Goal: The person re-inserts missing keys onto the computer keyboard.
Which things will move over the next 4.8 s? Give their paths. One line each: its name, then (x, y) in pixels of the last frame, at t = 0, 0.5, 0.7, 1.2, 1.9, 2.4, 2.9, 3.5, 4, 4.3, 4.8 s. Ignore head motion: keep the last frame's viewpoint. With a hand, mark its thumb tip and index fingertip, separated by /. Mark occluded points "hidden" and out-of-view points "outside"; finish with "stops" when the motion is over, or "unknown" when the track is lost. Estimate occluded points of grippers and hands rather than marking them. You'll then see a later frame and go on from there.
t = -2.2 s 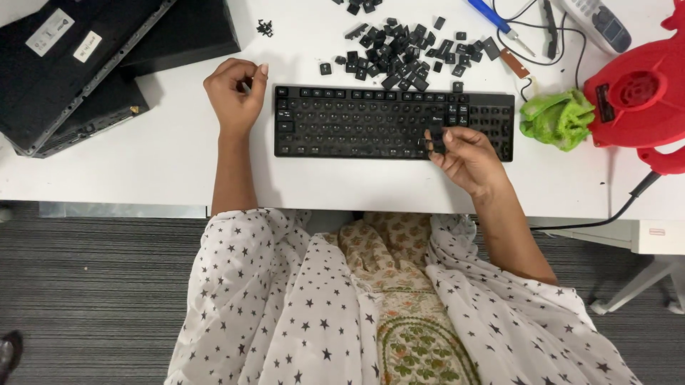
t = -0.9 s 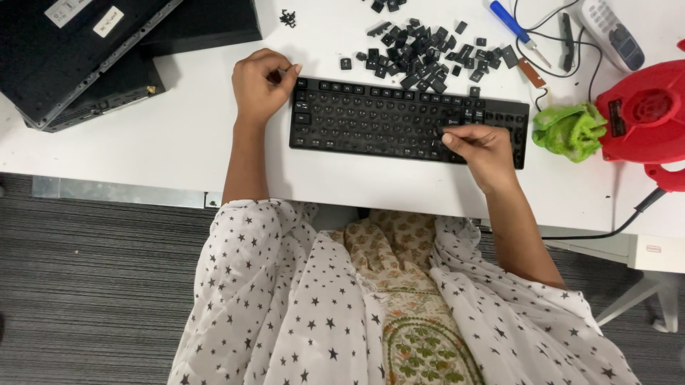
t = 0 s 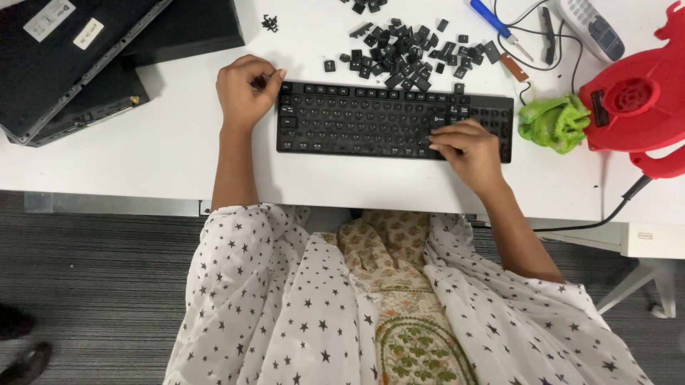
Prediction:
left hand: (280, 70)/(275, 77) (291, 79)/(284, 77) (291, 78)/(286, 78) (291, 79)/(286, 76) (293, 79)/(285, 78) (292, 78)/(286, 77) (292, 79)/(285, 77) (290, 80)/(284, 78) (287, 80)/(281, 78) (285, 80)/(280, 76) (305, 148)/(266, 123)
right hand: (433, 145)/(433, 138) (436, 144)/(431, 141) (434, 143)/(430, 140) (432, 143)/(433, 130) (434, 144)/(430, 144) (449, 146)/(426, 142) (440, 151)/(430, 148) (465, 125)/(454, 121) (403, 170)/(422, 146) (405, 166)/(423, 145) (503, 122)/(508, 114)

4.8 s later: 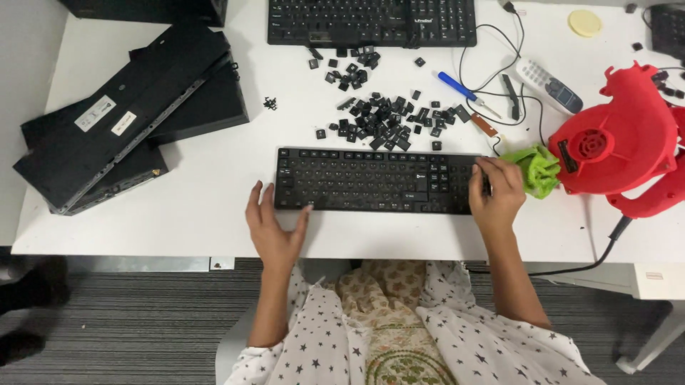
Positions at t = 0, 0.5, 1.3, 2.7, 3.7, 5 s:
left hand: (304, 204)/(270, 185) (349, 219)/(288, 185) (304, 206)/(261, 195) (291, 219)/(248, 221) (291, 219)/(253, 218) (295, 215)/(261, 207)
right hand: (478, 168)/(480, 160) (480, 150)/(480, 142) (482, 145)/(479, 135) (477, 151)/(474, 139) (474, 151)/(472, 140) (489, 151)/(488, 140)

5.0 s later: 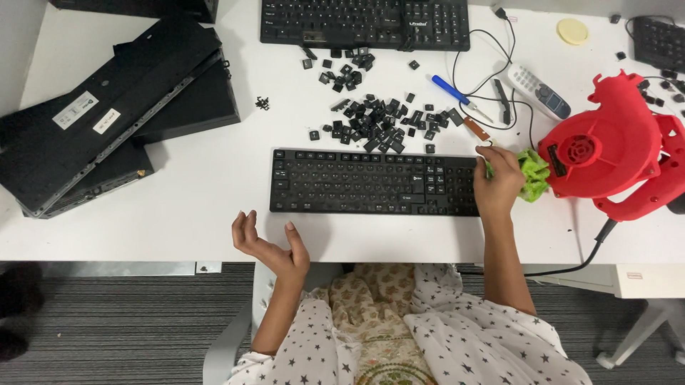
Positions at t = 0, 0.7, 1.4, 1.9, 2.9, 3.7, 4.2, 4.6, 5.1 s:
black Shift keycap: (340, 105) (340, 105) (340, 105) (340, 105) hidden (330, 108) (303, 141) (269, 192) (268, 190)
left hand: (284, 223)/(249, 215) (285, 221)/(253, 210) (284, 220)/(254, 208) (286, 220)/(259, 207) (291, 222)/(266, 208) (289, 221)/(270, 208) (257, 214)/(233, 201) (276, 208)/(243, 187) (289, 209)/(259, 182)
right hand: (480, 160)/(480, 148) (465, 154)/(468, 146) (430, 124)/(429, 112) (378, 121)/(373, 115) (338, 106)/(332, 100) (335, 113)/(326, 104) (308, 145)/(303, 137) (280, 195)/(272, 183) (278, 191)/(275, 180)

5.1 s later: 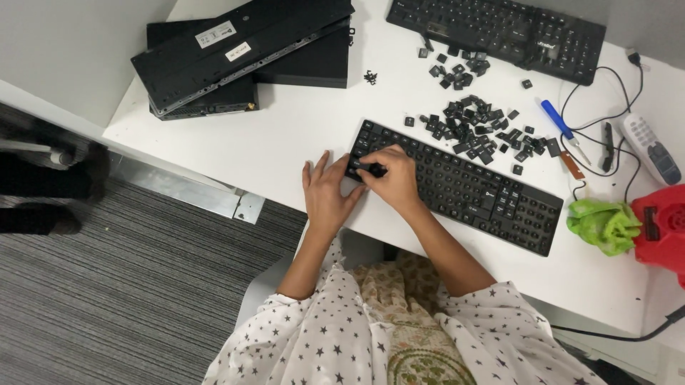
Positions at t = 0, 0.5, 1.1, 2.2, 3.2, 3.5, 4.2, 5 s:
left hand: (365, 190)/(347, 156) (362, 184)/(349, 169) (361, 183)/(349, 172) (361, 182)/(348, 172) (359, 184)/(348, 172) (358, 184)/(348, 173) (366, 192)/(346, 181) (326, 187)/(333, 161)
right hand: (361, 170)/(363, 159) (359, 170)/(364, 157) (361, 169)/(363, 160) (361, 168)/(361, 160) (373, 176)/(359, 164) (377, 182)/(359, 164) (432, 166)/(426, 155) (450, 134)/(444, 126)

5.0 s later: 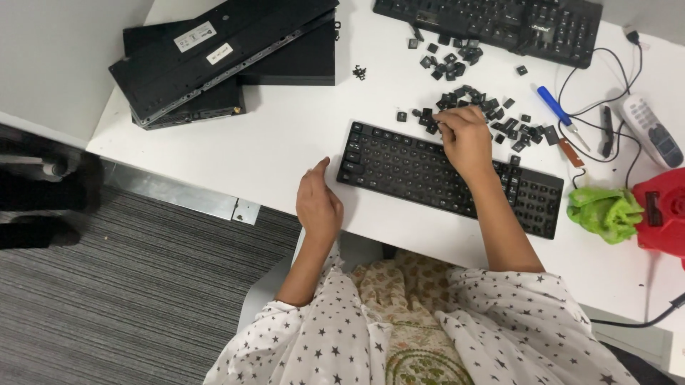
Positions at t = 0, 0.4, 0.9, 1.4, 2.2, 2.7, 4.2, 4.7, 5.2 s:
left hand: (320, 187)/(324, 160) (320, 189)/(325, 162) (321, 185)/(325, 161) (321, 184)/(324, 159) (319, 186)/(322, 161) (318, 185)/(321, 161) (321, 188)/(323, 163) (324, 182)/(325, 163) (378, 189)/(331, 149)
right hand: (443, 124)/(436, 116) (458, 125)/(452, 116) (499, 133)/(495, 120) (509, 139)/(505, 127) (495, 150)/(485, 142) (509, 146)/(508, 133) (486, 144)/(489, 138) (498, 144)/(501, 136) (357, 163)/(350, 151)

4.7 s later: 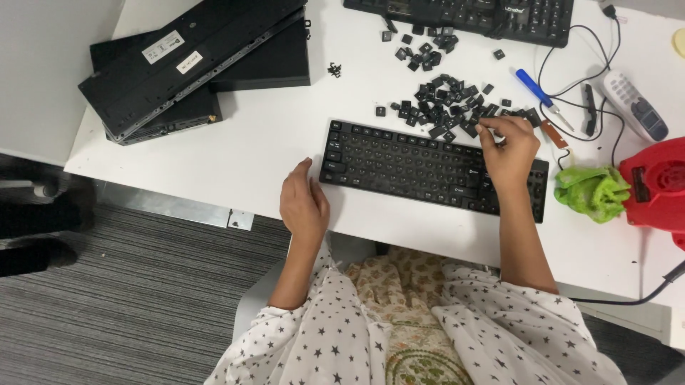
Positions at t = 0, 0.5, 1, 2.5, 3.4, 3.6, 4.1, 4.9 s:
left hand: (306, 180)/(305, 161) (362, 182)/(311, 146) (364, 182)/(314, 145) (350, 183)/(321, 150) (347, 182)/(320, 150) (349, 183)/(320, 151) (343, 182)/(320, 151) (356, 186)/(320, 156)
right hand: (480, 126)/(482, 118) (339, 157)/(329, 146) (345, 144)/(331, 134) (341, 178)/(332, 170) (337, 175)/(334, 170) (335, 177)/(325, 163) (340, 175)/(329, 169) (385, 149)/(370, 136)

